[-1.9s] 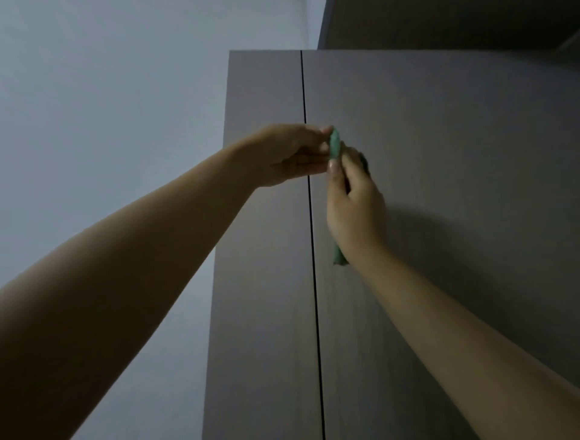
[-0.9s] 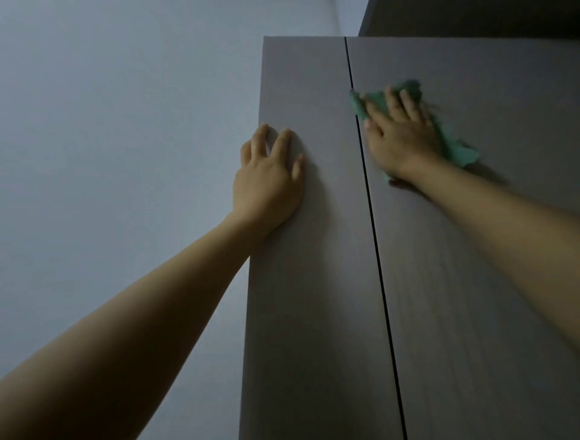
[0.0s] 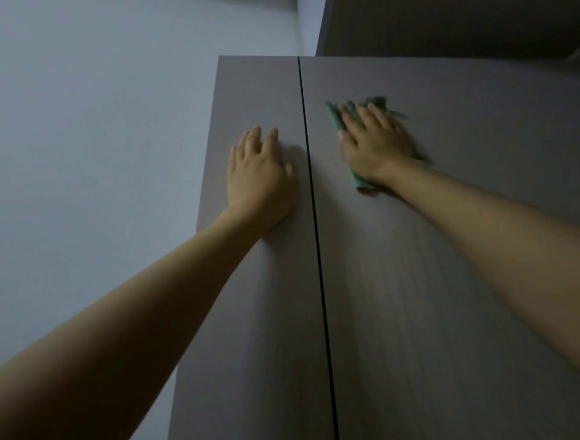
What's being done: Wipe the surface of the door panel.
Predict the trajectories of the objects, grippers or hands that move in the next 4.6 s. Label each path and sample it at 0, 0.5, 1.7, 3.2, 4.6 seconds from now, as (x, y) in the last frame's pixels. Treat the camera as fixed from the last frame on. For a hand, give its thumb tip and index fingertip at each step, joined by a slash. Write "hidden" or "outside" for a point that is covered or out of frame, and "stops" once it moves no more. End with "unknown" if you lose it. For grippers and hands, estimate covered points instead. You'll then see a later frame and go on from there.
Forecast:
green and pink cleaning cloth: (375, 143) (430, 131) (467, 159) (564, 174) outside
left hand: (283, 157)/(272, 124) (332, 148)/(301, 124) (354, 165)/(338, 142) (521, 171)/(501, 146) outside/(570, 152)
right hand: (338, 128)/(343, 102) (396, 115)/(396, 94) (431, 142)/(423, 119) (535, 157)/(515, 131) outside

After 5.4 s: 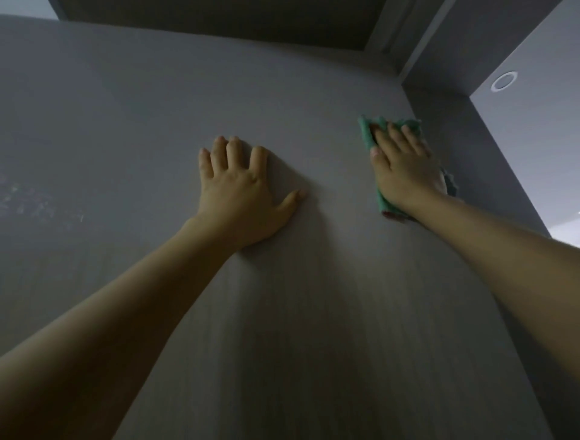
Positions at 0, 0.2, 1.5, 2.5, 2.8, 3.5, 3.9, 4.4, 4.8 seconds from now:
green and pink cleaning cloth: (407, 165) (394, 229) (399, 296) (395, 283) (359, 295) (311, 237) (281, 231) (249, 226) (238, 234)
left hand: (302, 190)/(261, 149) (301, 192)/(261, 148) (304, 218)/(279, 167) (301, 208)/(275, 165) (214, 208)/(210, 171) (175, 197)/(183, 160) (115, 202)/(128, 162) (108, 203)/(127, 158) (98, 206)/(125, 159)
right hand: (372, 145)/(377, 125) (348, 210)/(342, 180) (350, 277)/(342, 234) (349, 259)/(347, 220) (307, 277)/(302, 232) (262, 214)/(276, 182) (235, 209)/(248, 175) (198, 205)/(213, 169) (188, 216)/(195, 178)

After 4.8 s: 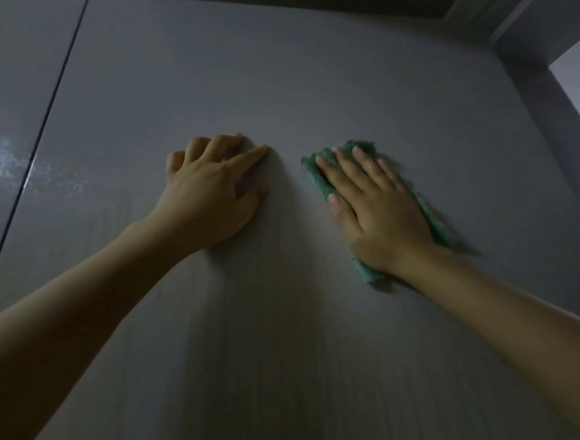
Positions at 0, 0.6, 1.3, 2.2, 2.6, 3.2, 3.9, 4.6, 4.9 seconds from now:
green and pink cleaning cloth: (377, 210) (341, 245) (286, 228) (139, 215) (86, 215) outside outside outside (24, 370)
left hand: (267, 184)/(265, 140) (214, 171)/(216, 147) (137, 188)/(148, 140) outside outside outside outside outside outside
right hand: (332, 193)/(325, 157) (291, 223)/(291, 183) (234, 210)/(239, 171) (70, 200)/(87, 158) (9, 210)/(25, 165) outside outside outside outside

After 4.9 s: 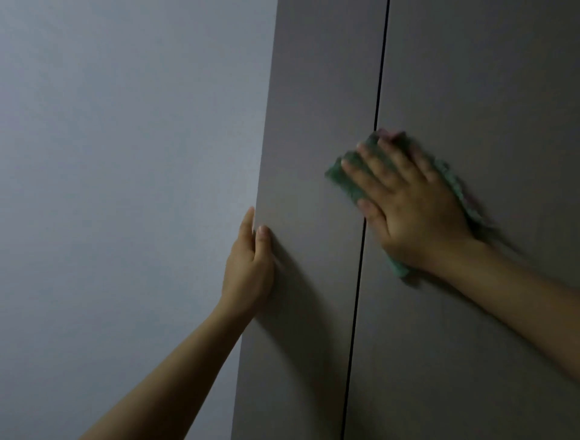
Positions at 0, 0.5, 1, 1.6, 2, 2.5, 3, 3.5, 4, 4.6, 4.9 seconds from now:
green and pink cleaning cloth: (405, 199) (467, 159) (467, 195) (497, 228) (519, 227) outside outside outside outside outside outside
left hand: (263, 225)/(254, 202) (296, 219)/(271, 181) (305, 216)/(274, 181) (386, 186)/(366, 141) (393, 187)/(369, 141) (472, 166)/(451, 111) (492, 158)/(462, 111) outside outside outside outside
right hand: (360, 194)/(350, 156) (420, 145)/(423, 99) (415, 184)/(417, 140) (449, 222)/(435, 178) (469, 214)/(463, 169) (531, 188)/(520, 142) outside outside outside outside outside

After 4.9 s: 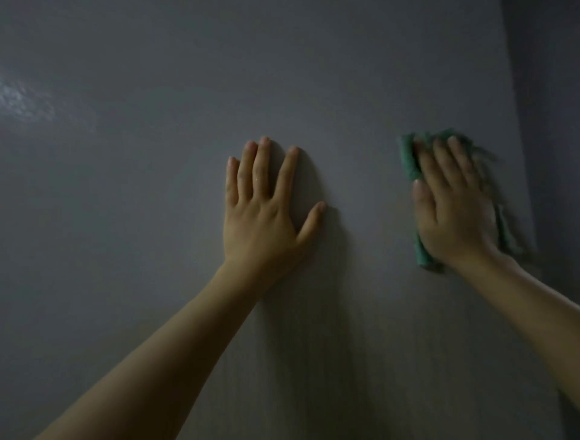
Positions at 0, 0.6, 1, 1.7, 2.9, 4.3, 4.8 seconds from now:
green and pink cleaning cloth: (454, 198) (489, 221) (517, 252) (481, 340) (366, 322) (220, 351) (185, 375)
left hand: (322, 198)/(290, 143) (373, 205)/(329, 147) (383, 219)/(328, 152) (386, 221)/(327, 156) (237, 263)/(226, 214) (130, 267)/(139, 227) (80, 292)/(82, 247)
right hand: (412, 178)/(421, 144) (456, 201)/(470, 168) (480, 228)/(490, 190) (434, 324)/(434, 277) (331, 297)/(349, 258) (184, 341)/(187, 293) (153, 366)/(150, 319)

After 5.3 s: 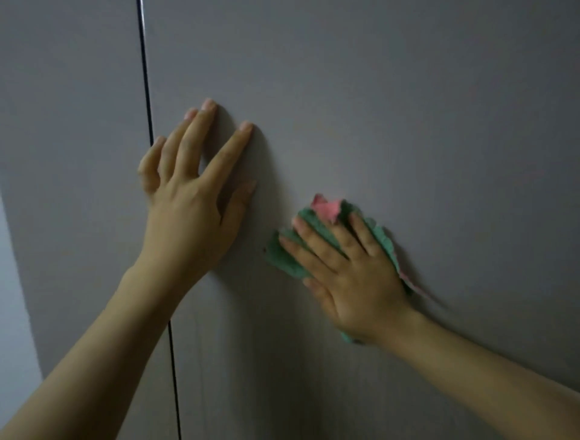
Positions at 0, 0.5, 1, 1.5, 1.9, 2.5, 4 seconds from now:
green and pink cleaning cloth: (341, 266) (329, 274) (332, 272) (325, 271) (276, 298) (148, 284) (125, 376)
left hand: (246, 175)/(237, 123) (196, 224)/(175, 177) (160, 245)/(146, 197) (157, 277)/(134, 227) (113, 303)/(99, 256) (50, 320)/(56, 271) (65, 347)/(57, 298)
right hand: (304, 264)/(286, 223) (288, 272)/(272, 233) (294, 259)/(291, 215) (289, 257)/(297, 213) (242, 282)/(251, 239) (117, 269)/(134, 226) (116, 362)/(112, 320)

